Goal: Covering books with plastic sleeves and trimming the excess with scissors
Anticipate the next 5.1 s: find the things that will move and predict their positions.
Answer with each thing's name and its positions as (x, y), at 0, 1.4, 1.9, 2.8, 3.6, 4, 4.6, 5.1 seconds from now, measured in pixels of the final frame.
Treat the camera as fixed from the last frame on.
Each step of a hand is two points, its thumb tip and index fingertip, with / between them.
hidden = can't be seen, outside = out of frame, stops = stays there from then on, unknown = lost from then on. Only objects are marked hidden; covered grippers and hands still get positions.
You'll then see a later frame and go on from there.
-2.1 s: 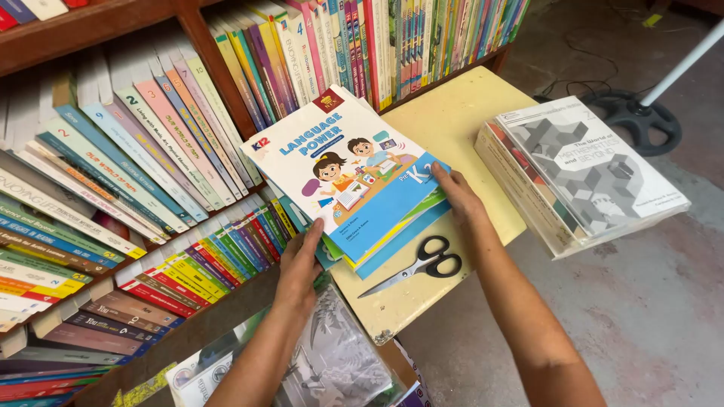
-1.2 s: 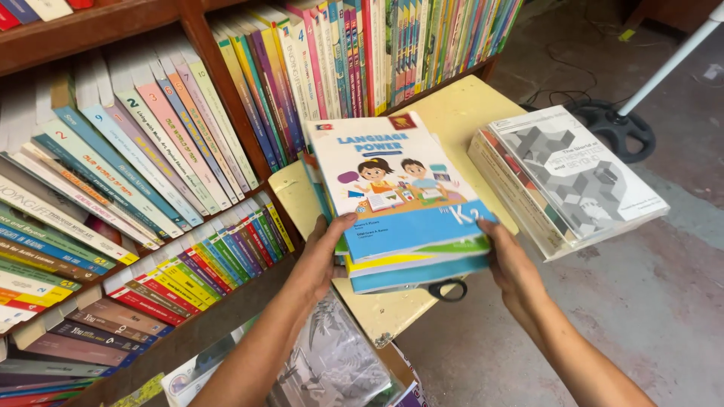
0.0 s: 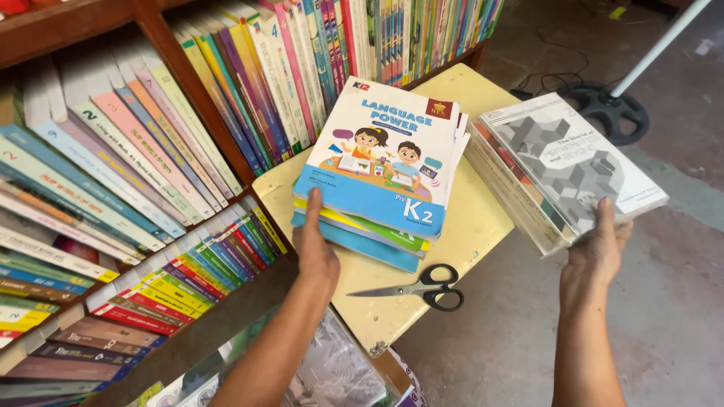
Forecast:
stack of books with Language Power cover: (382, 164) (421, 132) (430, 118) (449, 122) (454, 82) (453, 81) (458, 74) (460, 79)
wrapped bundle of grey Mathematics books: (566, 170) (580, 194) (579, 200) (588, 219) (563, 163) (564, 156) stops
left hand: (316, 194)/(319, 204) (395, 167)/(345, 201) (380, 137)/(345, 160) (363, 146)/(343, 141) (431, 162)/(406, 123) (429, 162)/(405, 127) (420, 114)/(423, 124) (430, 84)/(414, 118)
right hand: (606, 205)/(621, 206) (593, 256)/(628, 246) (600, 268)/(626, 258) (614, 291)/(640, 277) (592, 218)/(623, 204) (605, 206)/(618, 192) (599, 207)/(632, 193) (595, 211)/(622, 199)

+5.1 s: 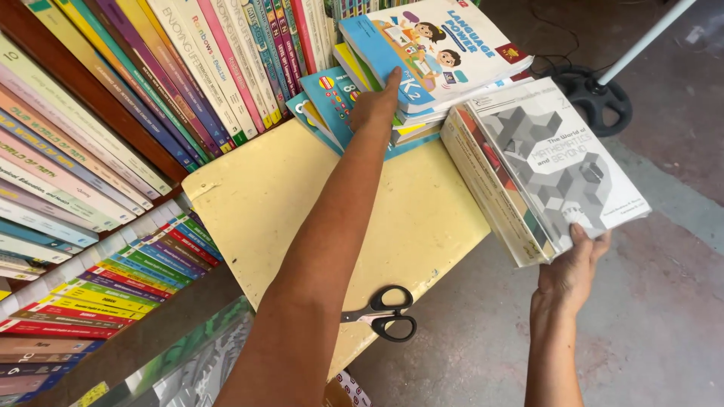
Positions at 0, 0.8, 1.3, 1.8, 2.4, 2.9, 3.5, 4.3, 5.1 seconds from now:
stack of books with Language Power cover: (432, 62) (439, 55) (402, 76) (375, 95) (382, 83) (395, 87) (400, 74) stops
wrapped bundle of grey Mathematics books: (549, 167) (551, 165) (552, 173) (543, 177) (534, 178) stops
left hand: (396, 67)/(379, 106) (421, 86)/(408, 96) (392, 113)/(380, 125) (327, 152)/(306, 162) (321, 142)/(314, 131) (354, 98)/(334, 122) (379, 88)/(347, 114) (366, 86)/(345, 112) (373, 91)/(354, 107)
right hand: (574, 233)/(605, 218) (580, 231)/(604, 217) (607, 231)/(608, 219) (600, 232)/(599, 217) (515, 198)/(588, 186) (390, 162)/(437, 136) (351, 199)/(412, 138) (357, 193)/(408, 139) (366, 182)/(402, 141)

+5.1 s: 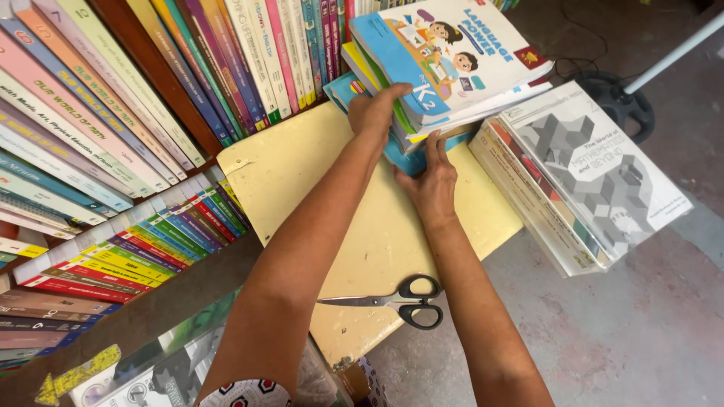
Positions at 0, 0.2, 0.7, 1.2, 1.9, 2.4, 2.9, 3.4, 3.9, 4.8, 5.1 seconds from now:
stack of books with Language Power cover: (447, 62) (435, 64) (425, 71) stops
wrapped bundle of grey and green books: (198, 367) (198, 367) (198, 367) outside outside (274, 229) (285, 190) (288, 180) (290, 197) (262, 202) (272, 218)
black-handled scissors: (395, 301) (395, 301) (395, 301) (395, 301) (395, 301) (395, 301) (395, 301) (401, 302) (435, 360) (355, 387) (369, 388)
left hand: (411, 81)/(388, 96) (404, 90)/(378, 105) (283, 252)/(271, 227) outside outside (180, 216)/(185, 210) (232, 212)/(195, 184) (216, 231)/(215, 232) (232, 228)/(233, 237) (165, 228)/(165, 226) (201, 285)/(187, 280)
right hand: (394, 171)/(434, 133) (401, 165)/(426, 135) (423, 185)/(432, 156) outside/(339, 363) outside/(287, 359) (363, 227)/(374, 187) (417, 290)/(410, 269) (429, 312)/(421, 293) (433, 390)/(414, 380) outside outside

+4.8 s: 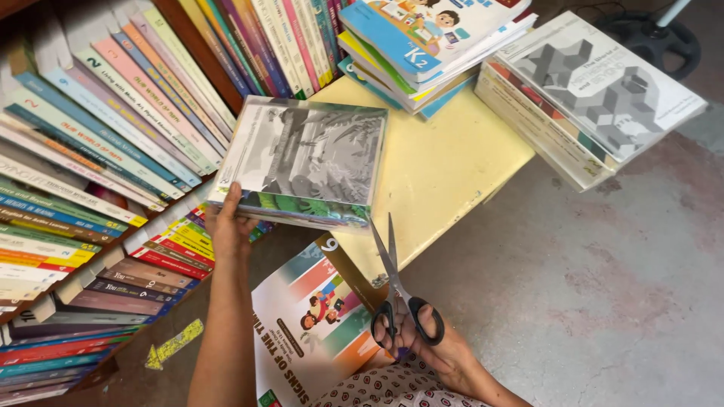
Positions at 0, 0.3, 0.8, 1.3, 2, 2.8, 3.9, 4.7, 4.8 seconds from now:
wrapped bundle of grey and green books: (303, 162) (313, 167) (314, 171) (313, 170) (313, 169) (315, 170) (322, 161) (303, 172) (304, 172)
black-handled scissors: (397, 288) (409, 290) (439, 247) (409, 217) (388, 214) (349, 215) (238, 248) (456, 154) (444, 155)
left hand: (231, 188)/(230, 192) (264, 228)/(252, 230) (279, 263)/(254, 244) (273, 280)/(249, 264) (296, 273)/(245, 249) (293, 269)/(259, 243) (295, 269)/(263, 244) (302, 249)/(293, 223) (302, 241)/(293, 216)
right hand: (430, 308)/(389, 322) (435, 324)/(400, 331) (463, 280)/(476, 240) (445, 250)/(444, 201) (428, 244)/(424, 193) (387, 236)/(366, 197) (288, 245)/(274, 225) (486, 170)/(494, 168) (472, 168)/(470, 145)

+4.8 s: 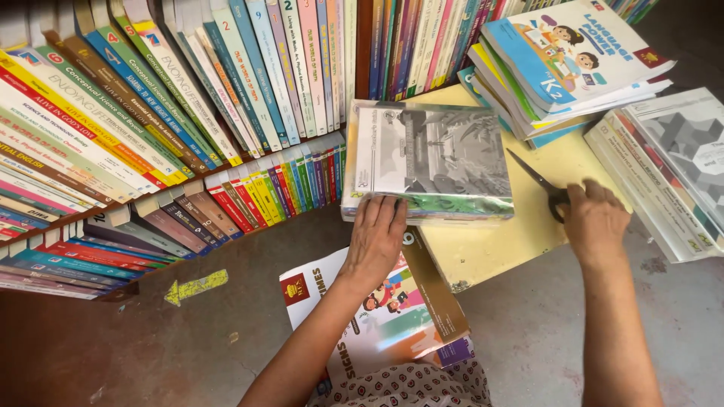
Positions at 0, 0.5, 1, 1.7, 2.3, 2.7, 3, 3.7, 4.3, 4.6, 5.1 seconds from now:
left hand: (402, 222)/(404, 197) (415, 218)/(415, 216) (412, 226)/(410, 232) (403, 226)/(405, 228) (405, 231)/(407, 232) (427, 215)/(423, 218) (427, 242)/(421, 251) (418, 177)/(425, 156) (440, 153)/(422, 157) (421, 119)/(403, 132) (438, 181)/(442, 155)
right hand: (567, 208)/(573, 186) (413, 211)/(414, 193) (406, 215)/(403, 205) (418, 211)/(382, 192) (417, 202)/(421, 204) (425, 193)/(425, 195) (420, 164)/(421, 165) (438, 230)/(443, 216) (438, 213)/(448, 215) (443, 233)/(446, 243) (449, 230)/(456, 232)

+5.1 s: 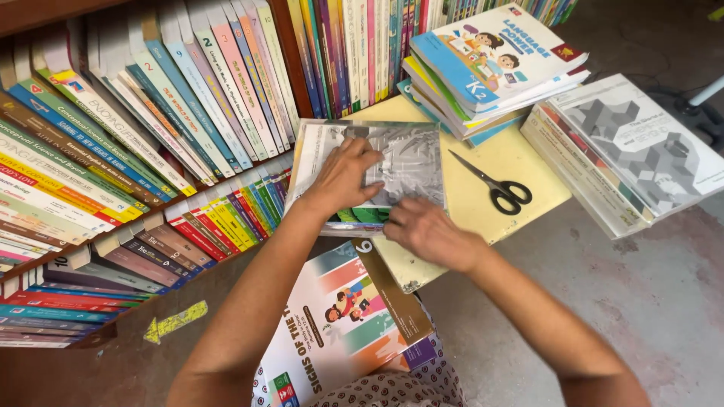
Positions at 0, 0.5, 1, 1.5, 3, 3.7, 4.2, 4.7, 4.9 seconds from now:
wrapped bundle of grey and green books: (369, 175) (370, 174) (368, 174) (375, 172) (383, 171) (388, 168) (378, 170) (377, 174) (374, 177)
left hand: (378, 186)/(378, 161) (383, 164)/(383, 163) (398, 156)/(397, 152) (381, 112)/(379, 119) (337, 128)/(336, 133) (334, 126)/(333, 125) (357, 209)/(359, 209) (354, 232)/(357, 228) (324, 222)/(341, 217)
right hand: (387, 232)/(395, 233) (406, 212)/(413, 197) (401, 200)/(409, 192) (431, 239)/(446, 248) (332, 243)/(334, 243) (363, 253)/(371, 262) (384, 198)/(368, 178) (375, 181)/(348, 173) (382, 193)/(361, 177)

